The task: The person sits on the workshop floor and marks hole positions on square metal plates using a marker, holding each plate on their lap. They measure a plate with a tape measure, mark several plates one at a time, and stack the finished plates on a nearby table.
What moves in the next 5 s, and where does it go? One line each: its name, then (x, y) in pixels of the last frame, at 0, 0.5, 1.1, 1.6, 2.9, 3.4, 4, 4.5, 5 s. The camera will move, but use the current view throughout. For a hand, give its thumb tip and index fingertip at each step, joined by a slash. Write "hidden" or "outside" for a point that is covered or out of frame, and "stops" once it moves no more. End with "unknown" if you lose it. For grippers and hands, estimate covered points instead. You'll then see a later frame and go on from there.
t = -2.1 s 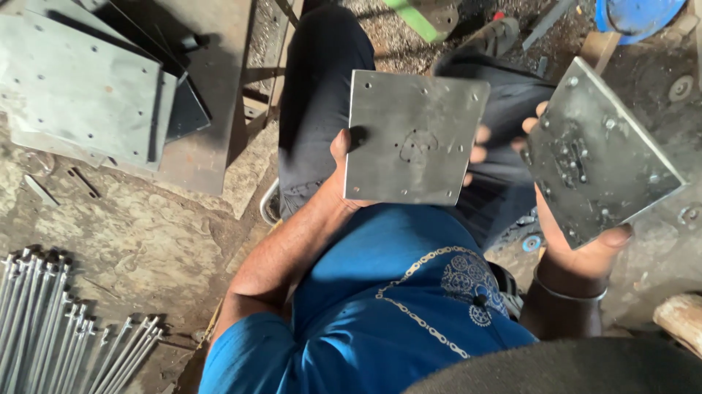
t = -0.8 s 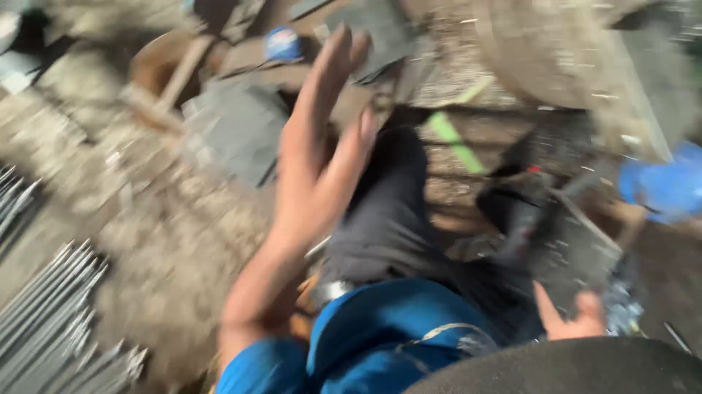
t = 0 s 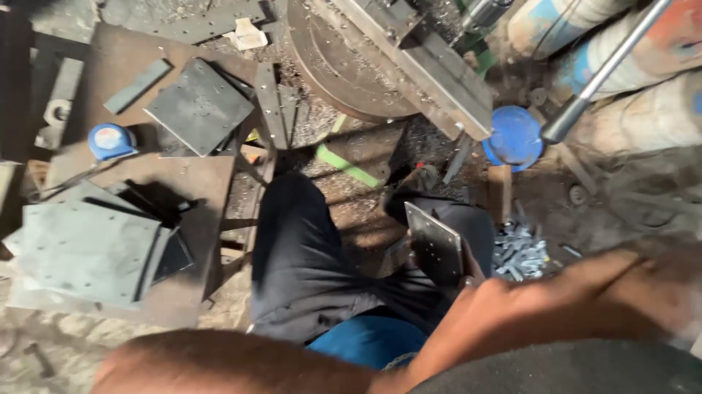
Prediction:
square metal template plate with center holes: (435, 245) (407, 233) (386, 242) (386, 243) (363, 235) (408, 207) (342, 172) (129, 308) (138, 294)
square metal plate with edge holes: (88, 252) (88, 252) (116, 262) (113, 255) (146, 255) (214, 209) (121, 249) (112, 305) (112, 305)
black and white marker pen: hidden hidden hidden hidden hidden hidden (362, 153) (96, 289) (168, 244)
left hand: (586, 379)/(628, 269) (188, 258)/(78, 239) (169, 279)/(67, 254) (148, 264)/(41, 236) (163, 279)/(145, 219) (260, 256)/(192, 191) (161, 295)/(89, 257) (78, 375)/(27, 388) (88, 371)/(51, 375)
right hand: (500, 345)/(464, 257) (438, 259)/(400, 214) (411, 264)/(382, 205) (411, 264)/(385, 208) (398, 243)/(356, 210) (420, 264)/(438, 181) (356, 224)/(354, 153) (194, 314)/(107, 291) (185, 253)/(168, 205)

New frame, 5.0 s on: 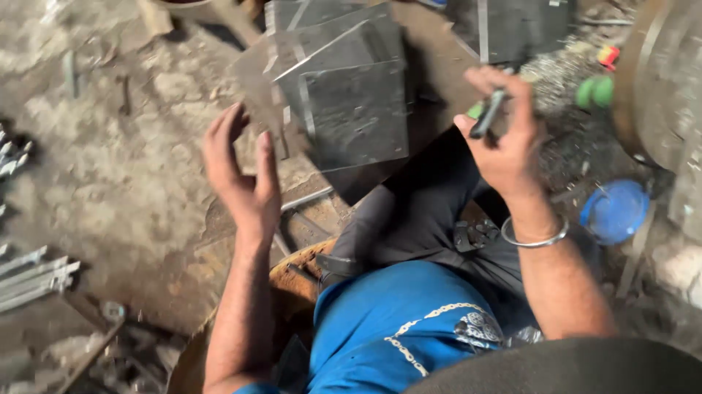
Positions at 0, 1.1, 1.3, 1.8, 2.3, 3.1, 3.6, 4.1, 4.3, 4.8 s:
blue tape measure: hidden hidden (477, 199) (476, 230) (584, 135) (569, 95) (556, 110) (548, 110) (546, 113) (544, 116)
black and white marker pen: (488, 113) (501, 101) stops
left hand: (265, 133)/(238, 106) (394, 207)/(384, 172) (483, 230)/(472, 175) (470, 231)/(459, 211) (117, 119)/(135, 136) (355, 118)/(348, 111) (355, 116)/(346, 111) (355, 113)/(344, 106) (357, 116)/(346, 112) (360, 123)/(349, 119)

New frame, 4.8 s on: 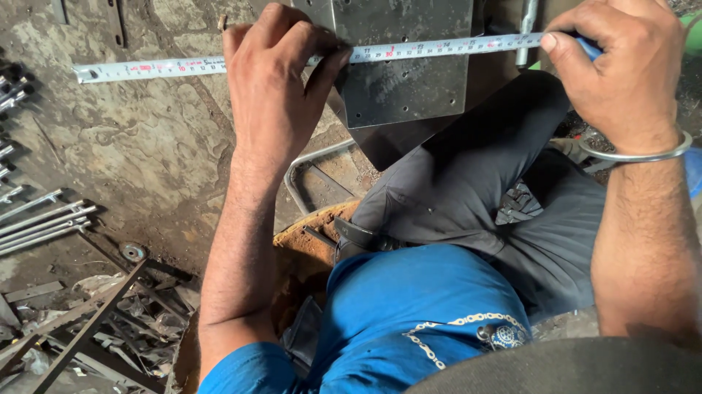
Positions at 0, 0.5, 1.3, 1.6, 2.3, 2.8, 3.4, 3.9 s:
blue tape measure: (588, 47) (583, 46) (572, 53) (573, 45) (573, 48) (569, 49) (568, 38) (466, 106)
left hand: (341, 59)/(327, 54) (344, 62)/(331, 54) (341, 66)/(329, 54) (338, 62)/(323, 55) (339, 64)/(320, 57) (336, 68)/(317, 59) (332, 65)/(313, 57) (395, 141)/(394, 113)
right hand: (568, 56)/(567, 50) (563, 46)/(560, 43) (559, 60)/(558, 52) (560, 55)/(559, 49) (559, 57)/(556, 51) (554, 55)/(553, 52) (550, 45)/(546, 38) (446, 100)/(451, 83)

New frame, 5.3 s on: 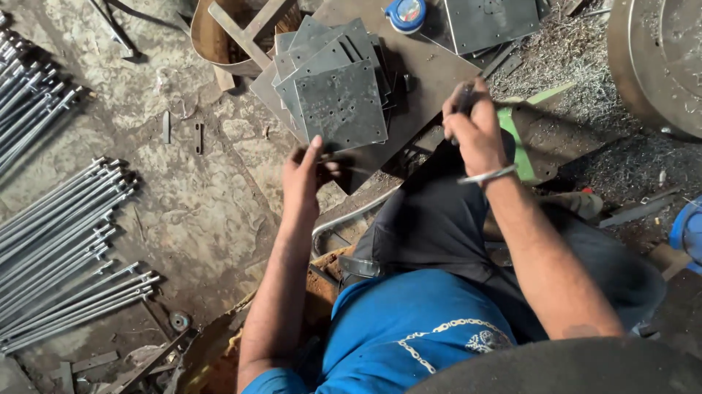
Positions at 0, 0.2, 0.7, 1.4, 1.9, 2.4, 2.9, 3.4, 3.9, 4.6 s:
square metal template plate with center holes: (341, 106) (341, 108) (342, 111) (503, 210) (545, 259) (595, 253) (574, 263) (536, 263) stops
square metal plate with edge holes: (320, 71) (320, 71) (320, 71) (320, 71) (344, 83) (449, 151) (529, 231) (550, 247) (546, 245) (558, 249)
black and white marker pen: (462, 107) (462, 140) (479, 153) hidden hidden hidden hidden hidden hidden hidden
left hand: (315, 139)/(316, 141) (323, 142)/(331, 149) (337, 150)/(347, 156) (348, 162)/(305, 119) (346, 149)/(322, 58) (402, 143)/(425, 146) (485, 196)/(536, 246) (506, 231)/(541, 255) (520, 249)/(558, 243) (509, 251)/(556, 259)
right hand: (445, 113)/(454, 100) (426, 144)/(439, 132) (434, 162)/(447, 126) (471, 258)/(520, 167) (526, 296)/(584, 225) (535, 294)/(656, 234) (525, 295)/(605, 230) (507, 290)/(567, 225) (503, 297)/(577, 245) (504, 296)/(571, 238)

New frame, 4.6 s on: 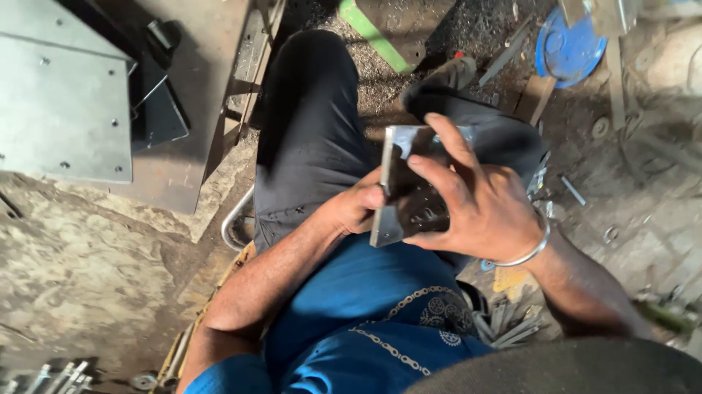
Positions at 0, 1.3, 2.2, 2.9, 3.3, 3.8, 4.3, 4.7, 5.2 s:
square metal template plate with center holes: (422, 184) (412, 177) (403, 189) (410, 181) (403, 181) (380, 182) (389, 184) (396, 187) (397, 189)
square metal plate with edge holes: (414, 184) (423, 177) (389, 191) (394, 184) (391, 184) (390, 182) (396, 181) (400, 185) (398, 187)
black and white marker pen: hidden hidden hidden hidden hidden (468, 207) (548, 214) (487, 219) (469, 207)
left hand: (381, 198)/(436, 157) (350, 186)/(410, 166) (390, 198)/(429, 141) (390, 191)/(433, 138) (397, 190)/(432, 143) (316, 194)/(420, 146) (320, 199)/(427, 152) (329, 197)/(410, 165) (332, 198)/(402, 183)
right hand: (406, 236)/(423, 155) (426, 230)/(455, 141) (397, 253)/(411, 154) (400, 236)/(419, 149) (399, 242)/(415, 147) (472, 190)/(466, 170) (521, 220)/(508, 187) (443, 206)/(453, 185) (426, 198)/(436, 178)

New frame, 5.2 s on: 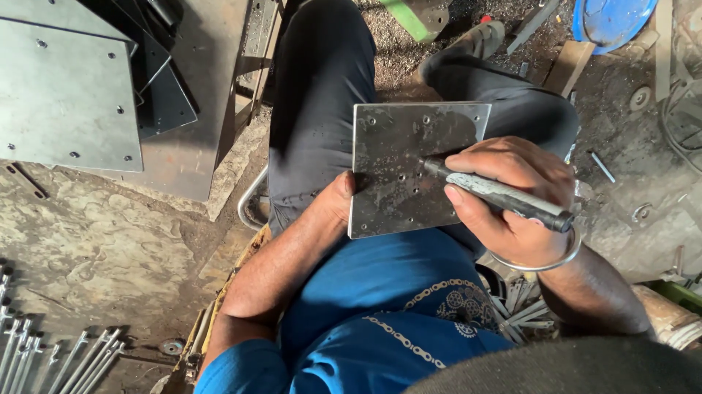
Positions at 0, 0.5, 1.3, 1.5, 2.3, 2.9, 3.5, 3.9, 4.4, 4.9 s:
black and white marker pen: (499, 194) (510, 187) (513, 205) (506, 199) (492, 212) (499, 209) (552, 212) (503, 211) (482, 221) (448, 152)
left hand: (344, 180)/(422, 161) (354, 178)/(422, 166) (340, 190)/(400, 175) (343, 188)/(407, 171) (352, 189)/(430, 153) (358, 186)/(437, 155) (356, 185)/(434, 152) (347, 180)/(428, 157) (348, 187)/(430, 155) (348, 176)/(420, 151)
right hand: (448, 183)/(461, 160) (446, 177)/(474, 160) (458, 187)/(477, 170) (451, 186)/(477, 172) (436, 193)/(460, 177) (439, 196)/(456, 177) (476, 202)/(494, 180) (450, 201)/(464, 182) (431, 201)/(458, 190) (410, 236)/(433, 139)

